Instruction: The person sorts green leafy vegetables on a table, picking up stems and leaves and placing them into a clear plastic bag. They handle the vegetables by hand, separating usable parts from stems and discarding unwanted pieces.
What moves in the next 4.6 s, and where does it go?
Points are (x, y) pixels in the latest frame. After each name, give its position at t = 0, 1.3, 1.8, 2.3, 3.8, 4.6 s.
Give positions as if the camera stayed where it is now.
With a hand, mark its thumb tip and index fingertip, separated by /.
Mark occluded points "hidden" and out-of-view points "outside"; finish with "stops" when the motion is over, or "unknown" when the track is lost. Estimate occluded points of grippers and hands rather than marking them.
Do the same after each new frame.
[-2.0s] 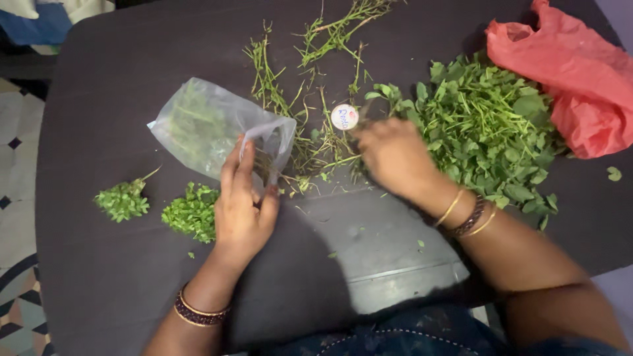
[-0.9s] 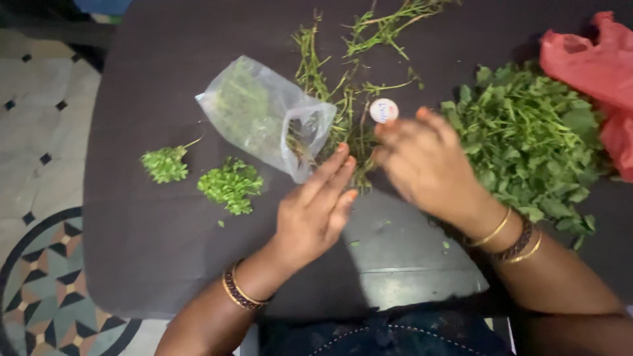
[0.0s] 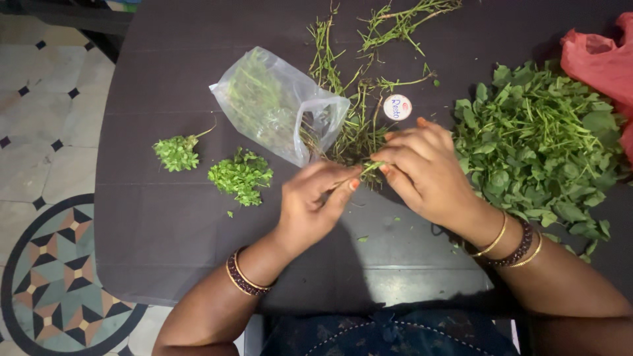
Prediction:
small thin green stem: (370, 168) (368, 186) (373, 192) (359, 186) (354, 166) (346, 157)
left hand: (355, 183)/(357, 167) (356, 179)/(363, 181) (362, 190)/(368, 196) (346, 175)/(355, 179) (342, 171)/(352, 157) (334, 167)/(337, 152)
right hand: (383, 170)/(375, 157) (374, 189)/(359, 158) (382, 190)/(375, 184) (466, 128)/(460, 113) (538, 98)/(557, 96) (554, 93)/(555, 88)

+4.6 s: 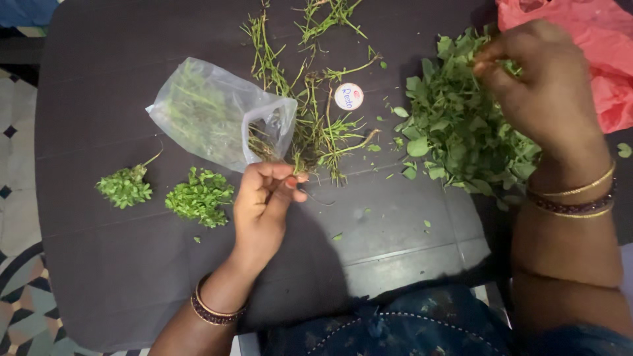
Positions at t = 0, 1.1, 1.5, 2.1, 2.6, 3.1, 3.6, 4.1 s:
sprig with broad green leaves: hidden hidden hidden hidden hidden (377, 166) (352, 193) (544, 85)
left hand: (289, 183)/(289, 168) (271, 175)/(263, 160) (263, 168)/(247, 140) (264, 171)/(255, 138) (281, 172)/(265, 140) (331, 208)/(316, 166) (317, 200)/(320, 179) (323, 194)/(324, 177)
right hand: (484, 70)/(484, 66) (315, 169)/(311, 155) (356, 159)/(343, 149) (310, 178)/(307, 169) (437, 89)/(412, 83) (398, 156)/(384, 154) (368, 186)/(352, 186) (547, 93)/(549, 74)

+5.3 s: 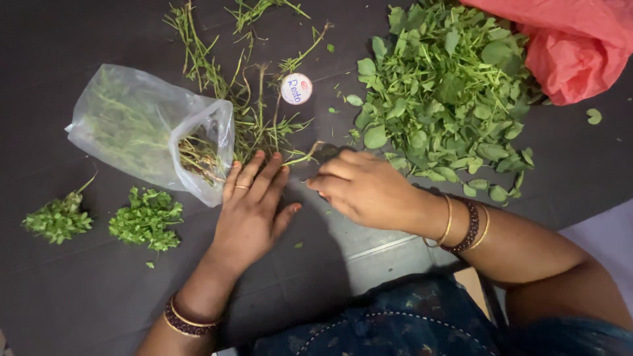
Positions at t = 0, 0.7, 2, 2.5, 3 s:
right hand: (329, 202)/(313, 186) (427, 95)/(427, 88) (419, 89)/(422, 82) (495, 50)/(488, 57) (498, 44)/(505, 41)

